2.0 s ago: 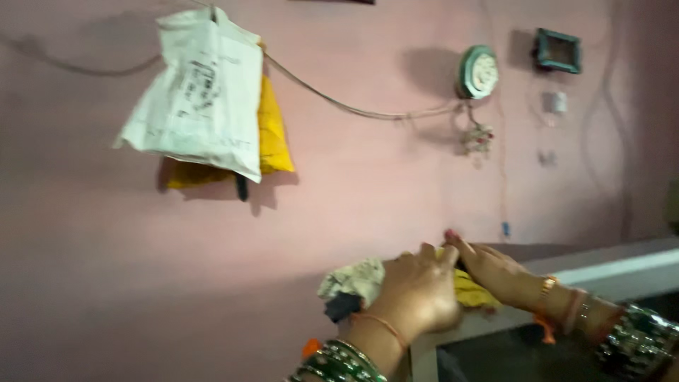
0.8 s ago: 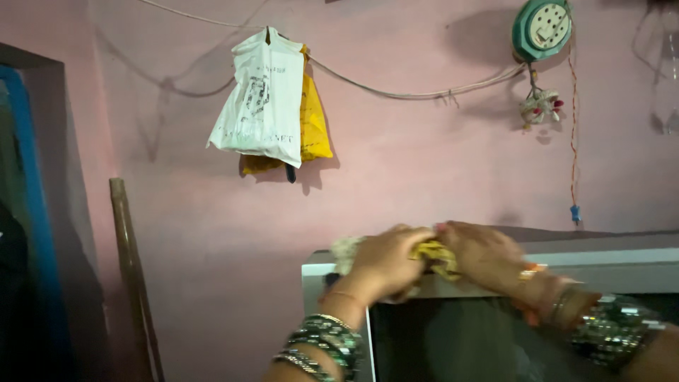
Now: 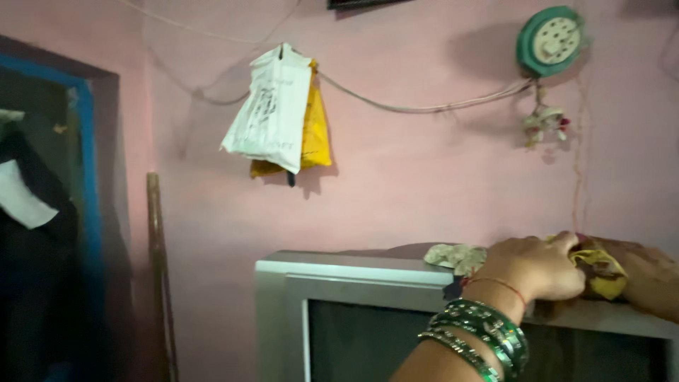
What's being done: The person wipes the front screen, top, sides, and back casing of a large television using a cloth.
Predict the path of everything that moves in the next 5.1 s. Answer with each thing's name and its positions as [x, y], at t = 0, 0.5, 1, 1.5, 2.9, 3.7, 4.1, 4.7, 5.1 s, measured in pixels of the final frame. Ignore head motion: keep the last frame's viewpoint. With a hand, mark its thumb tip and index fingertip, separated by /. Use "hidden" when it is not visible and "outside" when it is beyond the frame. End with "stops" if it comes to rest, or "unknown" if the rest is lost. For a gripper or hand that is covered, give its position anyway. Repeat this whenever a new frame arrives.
yellow and beige patterned cloth: [530, 274] [413, 266] [399, 270] [555, 282] [619, 273] [318, 261] [446, 265] [510, 269] [349, 263]
left hand: [562, 279]/[567, 236] [434, 263]/[444, 248] [429, 263]/[435, 252] [592, 281]/[611, 249] [668, 265]/[675, 245] [343, 252]/[347, 240] [468, 269]/[461, 210] [561, 275]/[551, 285] [380, 268]/[385, 263]
right hand: [586, 282]/[573, 247] [461, 263]/[453, 245] [449, 270]/[452, 255] [614, 288]/[626, 267] outside [365, 260]/[374, 253] [505, 271]/[518, 263] [531, 236]/[529, 230] [370, 240]/[364, 224]

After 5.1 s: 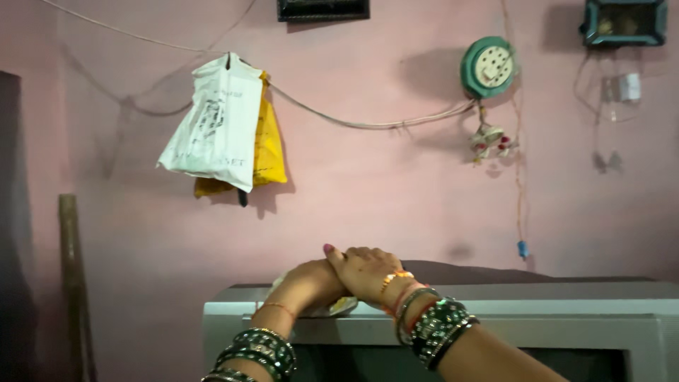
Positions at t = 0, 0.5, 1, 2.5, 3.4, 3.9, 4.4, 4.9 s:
yellow and beige patterned cloth: [316, 294] [406, 296] [529, 291] [466, 288] [330, 305] [484, 288] [339, 292] [346, 290]
left hand: [349, 298]/[353, 290] [462, 292]/[438, 289] [598, 283]/[559, 271] [524, 287]/[504, 281] [376, 315]/[356, 279] [545, 288]/[508, 262] [383, 286]/[363, 271] [399, 281]/[379, 290]
right hand: [338, 268]/[330, 251] [449, 278]/[432, 253] [574, 278]/[556, 249] [506, 270]/[489, 248] [360, 281]/[372, 276] [535, 276]/[530, 264] [375, 273]/[386, 280] [388, 268]/[396, 274]

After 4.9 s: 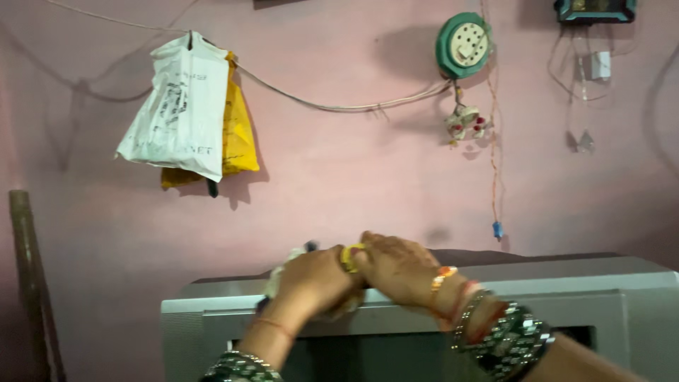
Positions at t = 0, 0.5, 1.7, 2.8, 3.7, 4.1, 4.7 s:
yellow and beige patterned cloth: [316, 278] [514, 268] [443, 281] [314, 291] [459, 278] [312, 291] [505, 272]
left hand: [369, 266]/[350, 276] [563, 258]/[537, 254] [504, 291]/[461, 266] [362, 287]/[345, 275] [537, 281]/[486, 267] [365, 291]/[336, 270] [571, 267]/[530, 255]
right hand: [358, 254]/[368, 259] [565, 249]/[566, 232] [493, 260]/[500, 238] [354, 264]/[369, 250] [506, 250]/[514, 230] [347, 261]/[363, 240] [562, 258]/[556, 236]

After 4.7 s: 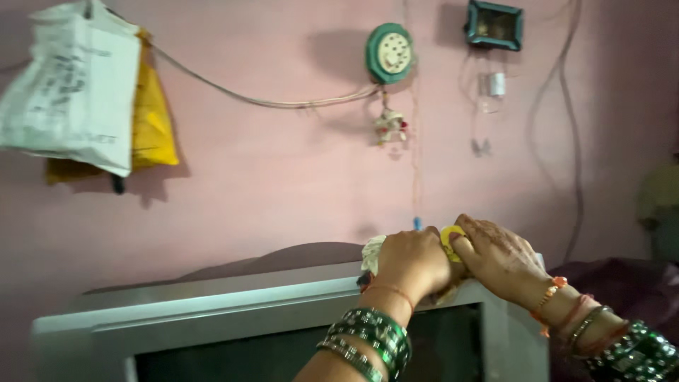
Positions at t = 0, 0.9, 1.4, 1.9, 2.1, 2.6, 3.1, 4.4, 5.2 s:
yellow and beige patterned cloth: [416, 265] [219, 297] [405, 272] [406, 273] [323, 282] [241, 306] [439, 271] [334, 285] [321, 286]
left hand: [464, 258]/[435, 250] [267, 294]/[252, 277] [458, 270]/[421, 248] [453, 274]/[435, 284] [369, 284]/[351, 266] [288, 299]/[268, 281] [494, 266]/[453, 253] [380, 291]/[352, 267] [368, 283]/[345, 257]
right hand: [460, 251]/[456, 232] [263, 269]/[281, 263] [448, 246]/[455, 222] [447, 245]/[457, 239] [361, 255]/[375, 247] [282, 278]/[301, 264] [477, 238]/[487, 236] [375, 261]/[386, 242] [363, 255]/[373, 247]

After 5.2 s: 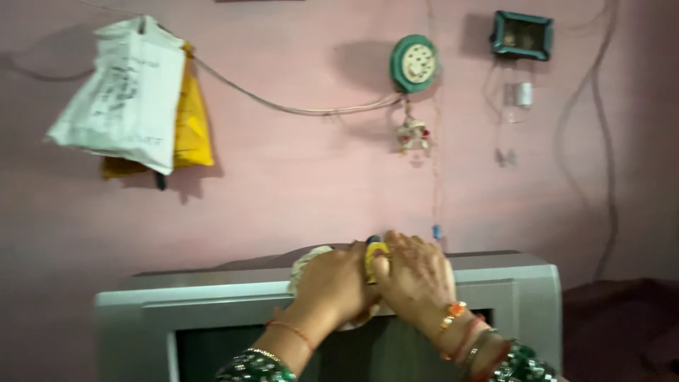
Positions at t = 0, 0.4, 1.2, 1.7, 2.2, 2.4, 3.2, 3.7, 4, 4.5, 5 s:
yellow and beige patterned cloth: [342, 282] [243, 295] [474, 271] [290, 287] [318, 283] [411, 274] [287, 286] [365, 282] [476, 270] [378, 277] [265, 288]
left hand: [385, 282]/[364, 256] [291, 288]/[272, 273] [519, 265]/[493, 257] [336, 284]/[318, 264] [363, 281]/[340, 262] [456, 272]/[429, 256] [331, 289]/[313, 261] [412, 284]/[383, 257] [521, 272]/[490, 258] [418, 278]/[396, 262] [306, 280]/[286, 265]
right hand: [381, 256]/[391, 249] [279, 266]/[299, 264] [522, 249]/[529, 247] [326, 257]/[343, 254] [360, 259]/[371, 242] [457, 256]/[463, 246] [322, 257]/[337, 241] [411, 267]/[417, 256] [522, 253]/[527, 248] [418, 250]/[428, 242] [305, 258]/[318, 247]

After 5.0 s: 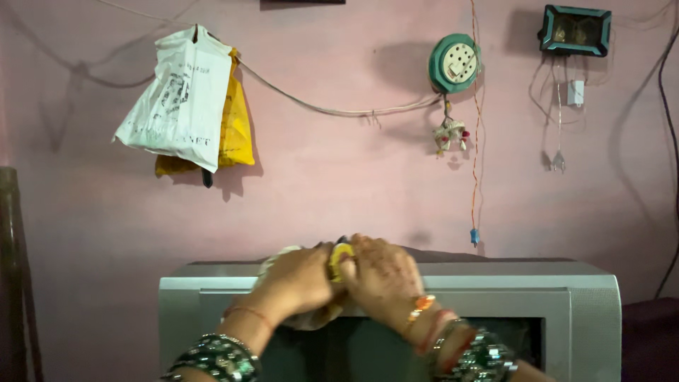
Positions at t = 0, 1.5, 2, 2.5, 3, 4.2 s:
yellow and beige patterned cloth: [308, 282] [327, 280] [526, 273] [386, 280] [317, 287] [290, 283]
left hand: [348, 277]/[327, 261] [372, 278]/[350, 259] [566, 276]/[544, 260] [428, 280]/[412, 256] [362, 289]/[341, 259] [310, 245]/[332, 267]
right hand: [346, 256]/[358, 246] [364, 256]/[379, 241] [580, 252]/[584, 254] [428, 255]/[435, 249] [360, 269]/[373, 260] [329, 243]/[333, 255]

